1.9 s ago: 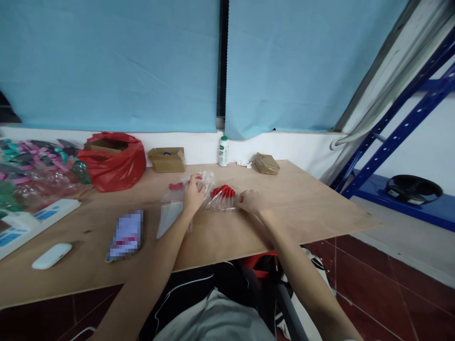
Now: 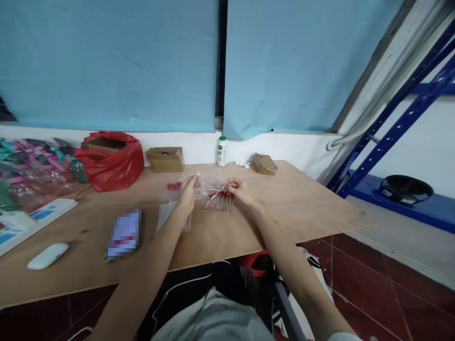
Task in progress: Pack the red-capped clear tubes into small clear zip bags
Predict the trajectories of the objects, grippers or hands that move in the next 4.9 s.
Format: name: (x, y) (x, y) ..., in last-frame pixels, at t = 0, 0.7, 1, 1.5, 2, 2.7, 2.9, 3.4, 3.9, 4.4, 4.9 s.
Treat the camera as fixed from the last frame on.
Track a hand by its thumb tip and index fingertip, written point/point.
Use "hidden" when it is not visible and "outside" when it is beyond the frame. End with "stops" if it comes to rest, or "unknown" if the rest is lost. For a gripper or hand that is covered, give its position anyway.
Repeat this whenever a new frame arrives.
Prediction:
small clear zip bag: (210, 187) (215, 189) (217, 192) (215, 205) (214, 207) stops
left hand: (198, 175)/(198, 178) (205, 177)/(202, 178) (201, 177)/(199, 177) (219, 186)/(218, 191) (218, 186)/(217, 187) (218, 189)/(218, 192) (218, 189)/(217, 192) (217, 190)/(215, 195) (217, 191)/(215, 194) (217, 189)/(217, 190) (217, 189)/(217, 189)
right hand: (225, 189)/(226, 186) (230, 178)/(230, 180) (230, 178)/(231, 181) (219, 190)/(222, 184) (219, 190)/(221, 190) stops

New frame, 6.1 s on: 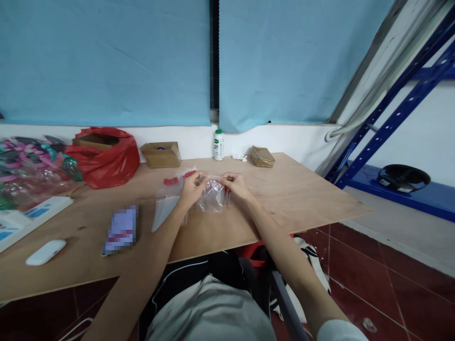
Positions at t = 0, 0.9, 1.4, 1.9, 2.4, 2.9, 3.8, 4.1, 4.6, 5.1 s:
small clear zip bag: (212, 195) (204, 193) (176, 204) (174, 211) stops
small clear zip bag: (189, 175) (189, 175) (189, 175) (190, 181) (189, 179) (197, 177) (197, 182) (197, 183) (199, 184) (202, 184)
bunch of red-capped clear tubes: (189, 175) (189, 175) (189, 175) (190, 178) (189, 176) (200, 174) (199, 181) (200, 181) stops
left hand: (209, 178)/(208, 179) (202, 174)/(201, 179) (143, 154)/(158, 161) (178, 172)/(183, 176) (182, 177)/(182, 180) (194, 171)/(192, 182) (198, 173)/(198, 177) (199, 175)/(200, 178) (199, 175)/(200, 180) (202, 177)/(203, 182)
right hand: (216, 181)/(219, 181) (215, 177)/(220, 184) (186, 186)/(189, 187) (193, 176)/(198, 169) (192, 175)/(193, 174) (202, 174)/(202, 174) (202, 181)/(197, 177) (200, 174)/(199, 174) (202, 179)/(203, 181) (206, 178)/(207, 175)

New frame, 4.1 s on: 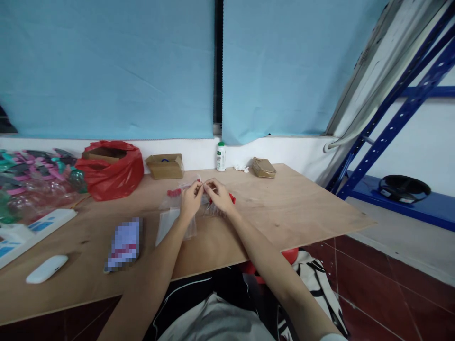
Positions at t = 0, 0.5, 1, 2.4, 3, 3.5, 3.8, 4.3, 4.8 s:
bunch of red-capped clear tubes: (206, 193) (207, 194) (208, 193) (212, 190) (212, 190) (213, 193) (213, 194) (214, 193) (218, 190)
left hand: (204, 187)/(204, 189) (204, 186)/(205, 192) (207, 189)/(207, 194) (210, 191)/(207, 187) (206, 189)/(204, 195) (208, 191)/(210, 197) (209, 193)/(211, 198) (206, 188)/(206, 197) (206, 189)/(206, 196)
right hand: (205, 186)/(204, 186) (207, 191)/(208, 192) (210, 190)/(211, 187) (222, 184)/(218, 182) (213, 190)/(213, 181) (213, 189)/(211, 185) (211, 193)/(210, 188) (214, 189)/(214, 185) (220, 185)/(221, 181)

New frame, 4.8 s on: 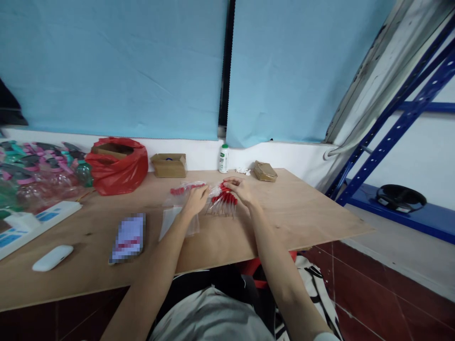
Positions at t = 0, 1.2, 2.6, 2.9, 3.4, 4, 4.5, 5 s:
small clear zip bag: (210, 196) (205, 191) (214, 186) (214, 193) (217, 193) (216, 199) stops
bunch of red-capped clear tubes: (221, 189) (232, 200) (235, 204) stops
left hand: (209, 188)/(210, 195) (205, 187)/(203, 184) (202, 183)/(196, 177) (204, 184)/(202, 178) (197, 180)/(194, 171) (214, 184)/(214, 183) stops
right hand: (224, 184)/(224, 181) (233, 194)/(234, 192) (226, 186)/(228, 179) (225, 185)/(225, 184) (226, 182)/(229, 178) (219, 187)/(219, 186) stops

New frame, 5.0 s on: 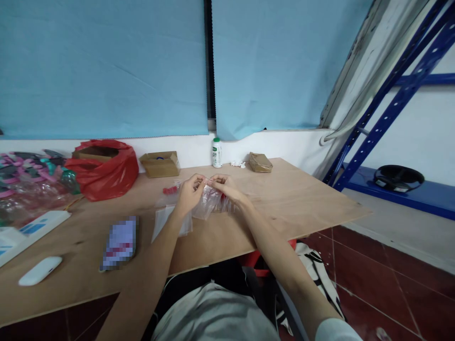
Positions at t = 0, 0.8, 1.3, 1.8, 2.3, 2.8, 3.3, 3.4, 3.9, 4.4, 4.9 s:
small clear zip bag: (205, 199) (204, 195) (201, 195) (183, 201) (177, 213) (174, 220) stops
small clear zip bag: hidden hidden hidden hidden (185, 189) (190, 191) (195, 182) (197, 178) (200, 187) (198, 195) (201, 195)
bunch of red-capped clear tubes: hidden hidden hidden hidden (185, 189) (189, 189) (195, 178) (198, 174) (201, 182) (200, 191) (203, 192)
left hand: (207, 181)/(206, 182) (203, 178)/(202, 179) (201, 177)/(200, 180) (165, 172)/(173, 177) (162, 183)/(165, 185) (174, 182)/(175, 184) (182, 181)/(184, 183) (183, 181)/(185, 183) (200, 180)/(201, 181) unknown
right hand: (208, 183)/(210, 183) (209, 183)/(212, 181) (208, 180)/(212, 181) (190, 184)/(194, 186) (184, 199)/(188, 191) (196, 184)/(196, 176) (201, 166)/(201, 167) (206, 163)/(206, 163) (207, 174)/(209, 175) (198, 183)/(197, 183) (203, 183)/(203, 186)

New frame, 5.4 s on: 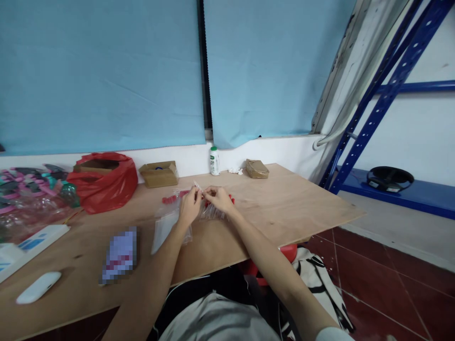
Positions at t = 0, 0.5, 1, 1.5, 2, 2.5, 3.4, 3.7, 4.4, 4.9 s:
small clear zip bag: (201, 202) (202, 202) (205, 199) (204, 198) (203, 200) (199, 201) (189, 194) (193, 193) (195, 192) (203, 194)
bunch of red-capped clear tubes: (203, 200) (203, 198) (206, 194) (206, 194) (206, 195) (204, 196) (220, 191) (232, 207) stops
left hand: (200, 192)/(201, 196) (200, 193)/(201, 196) (204, 194)/(203, 197) (205, 196)/(202, 187) (200, 189)/(201, 195) (196, 193)/(197, 199) (185, 189)/(186, 191) (190, 189)/(191, 193) (191, 189)/(191, 191) (199, 190)/(201, 194)
right hand: (203, 194)/(203, 196) (207, 192)/(208, 192) (214, 186)/(216, 184) (214, 185)/(218, 182) (213, 193)/(208, 186) (204, 199)/(202, 190) (230, 186)/(229, 183) (239, 200)/(236, 198) (236, 191)/(234, 190) (212, 193)/(211, 188)

